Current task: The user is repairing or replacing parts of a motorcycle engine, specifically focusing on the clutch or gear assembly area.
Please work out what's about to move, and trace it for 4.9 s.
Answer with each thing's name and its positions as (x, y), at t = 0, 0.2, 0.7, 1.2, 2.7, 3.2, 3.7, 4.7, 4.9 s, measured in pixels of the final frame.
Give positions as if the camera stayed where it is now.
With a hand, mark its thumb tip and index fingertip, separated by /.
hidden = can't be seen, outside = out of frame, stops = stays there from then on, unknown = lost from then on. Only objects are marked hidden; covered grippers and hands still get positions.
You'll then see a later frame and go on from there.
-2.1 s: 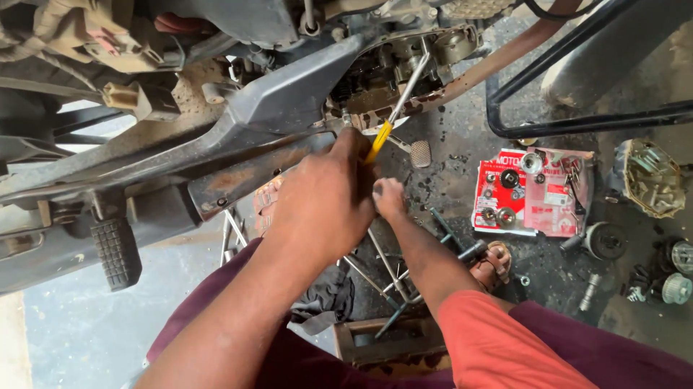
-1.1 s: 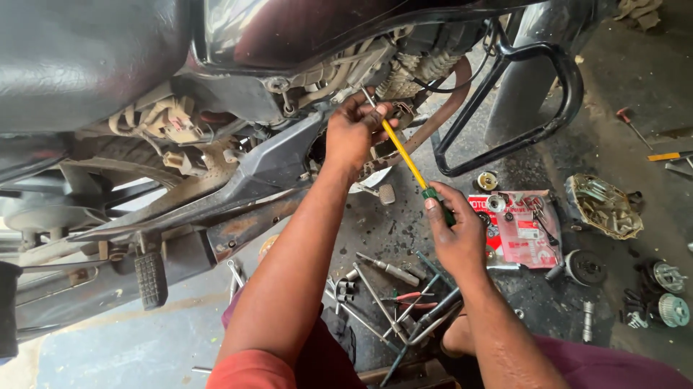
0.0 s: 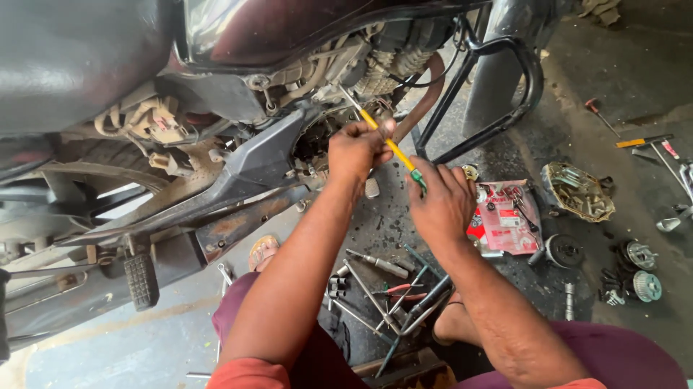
yellow screwdriver with green handle: (398, 153) (404, 154) (404, 163) (403, 156) (445, 156) (462, 159) (465, 162) (455, 168) (429, 227)
gray metal cover with bracket: (330, 95) (330, 95) (330, 95) (330, 95) (330, 95) (330, 95) (330, 95) (354, 72) (347, 80)
left hand: (385, 122)/(381, 124) (385, 123)/(384, 118) (378, 121)/(375, 129) (381, 129)/(385, 120) (388, 129)/(392, 117) (390, 128)/(391, 112) (390, 128)/(394, 114) (350, 84)/(343, 79) (343, 90)/(339, 89)
right hand: (407, 179)/(416, 158) (439, 184)/(428, 177) (439, 197)/(439, 180) (449, 195)/(432, 184) (439, 203)/(424, 190) (442, 206)/(425, 191) (444, 205)/(431, 194) (437, 216)/(444, 196) (436, 261)/(439, 242)

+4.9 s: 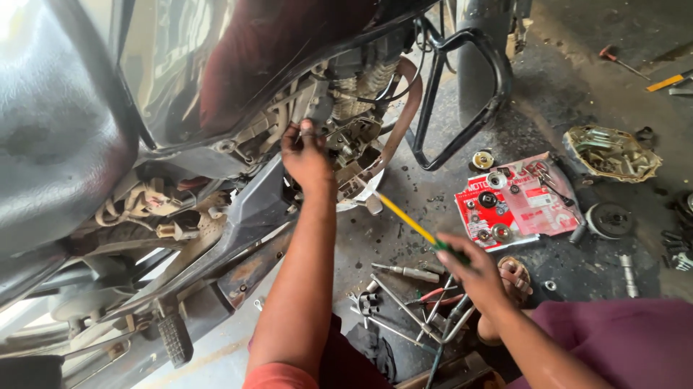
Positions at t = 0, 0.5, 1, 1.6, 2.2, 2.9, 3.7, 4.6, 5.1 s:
yellow screwdriver with green handle: (416, 227) (413, 344) (404, 337) (361, 342) stops
gray metal cover with bracket: (317, 110) (308, 139) (288, 175) (280, 177) (286, 174) (282, 174) (223, 189) stops
left hand: (305, 123)/(303, 123) (287, 148)/(285, 144) (272, 169)/(289, 159) (269, 182)/(282, 169) (282, 174)/(293, 162) (320, 214)/(318, 216) (246, 250)/(241, 251) (283, 263)/(276, 250) (308, 268)/(293, 253)
right hand: (442, 257)/(440, 238) (424, 346)/(418, 336) (411, 321)/(412, 312) (279, 197)/(287, 159) (292, 195)/(297, 149) (292, 195)/(286, 151) (263, 233)/(264, 211) (356, 266)/(356, 262) (318, 262)/(318, 260)

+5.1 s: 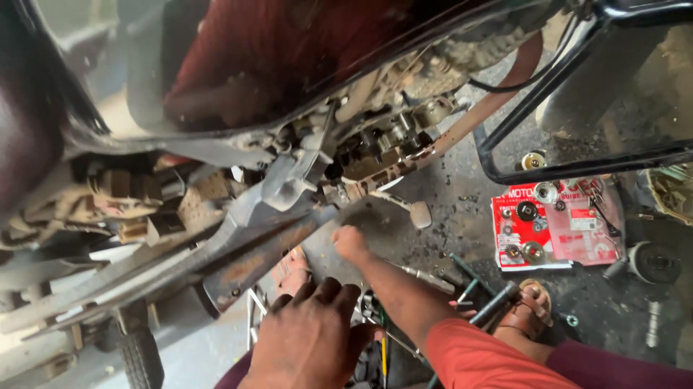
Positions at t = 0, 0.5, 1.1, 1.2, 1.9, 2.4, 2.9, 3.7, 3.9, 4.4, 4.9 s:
black clutch cable: (509, 89) (509, 89) (509, 89) (509, 89) (495, 123) (482, 118) (448, 121) (489, 117) (490, 117) (496, 109) (465, 109)
left hand: (375, 336)/(347, 297) (382, 306)/(351, 284) (397, 259)/(368, 247) (397, 256)/(367, 245) (390, 247)/(364, 228) (394, 254)/(366, 236) (392, 254)/(365, 239) (375, 241)/(352, 230) (377, 245)/(353, 230) (381, 247)/(356, 231) (386, 251)/(366, 231)
right hand: (338, 241)/(337, 239) (377, 261)/(377, 255) (410, 129)/(409, 108) (416, 135)/(413, 117) (404, 145)/(409, 144) (388, 141)/(396, 136) (362, 131)/(364, 125) (386, 79)/(391, 56) (363, 42)/(375, 46) (367, 38)/(370, 36) (381, 70)/(377, 50)

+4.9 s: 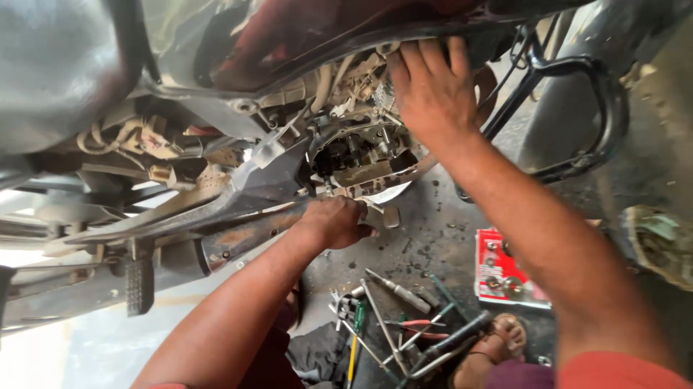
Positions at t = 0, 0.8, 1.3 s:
black clutch cable: (464, 118) (437, 118) (405, 115)
left hand: (374, 233)/(362, 215) (371, 246)/(373, 220) (376, 243)/(376, 219)
right hand: (401, 70)/(401, 55) (425, 48)/(431, 35) (411, 61)/(410, 46)

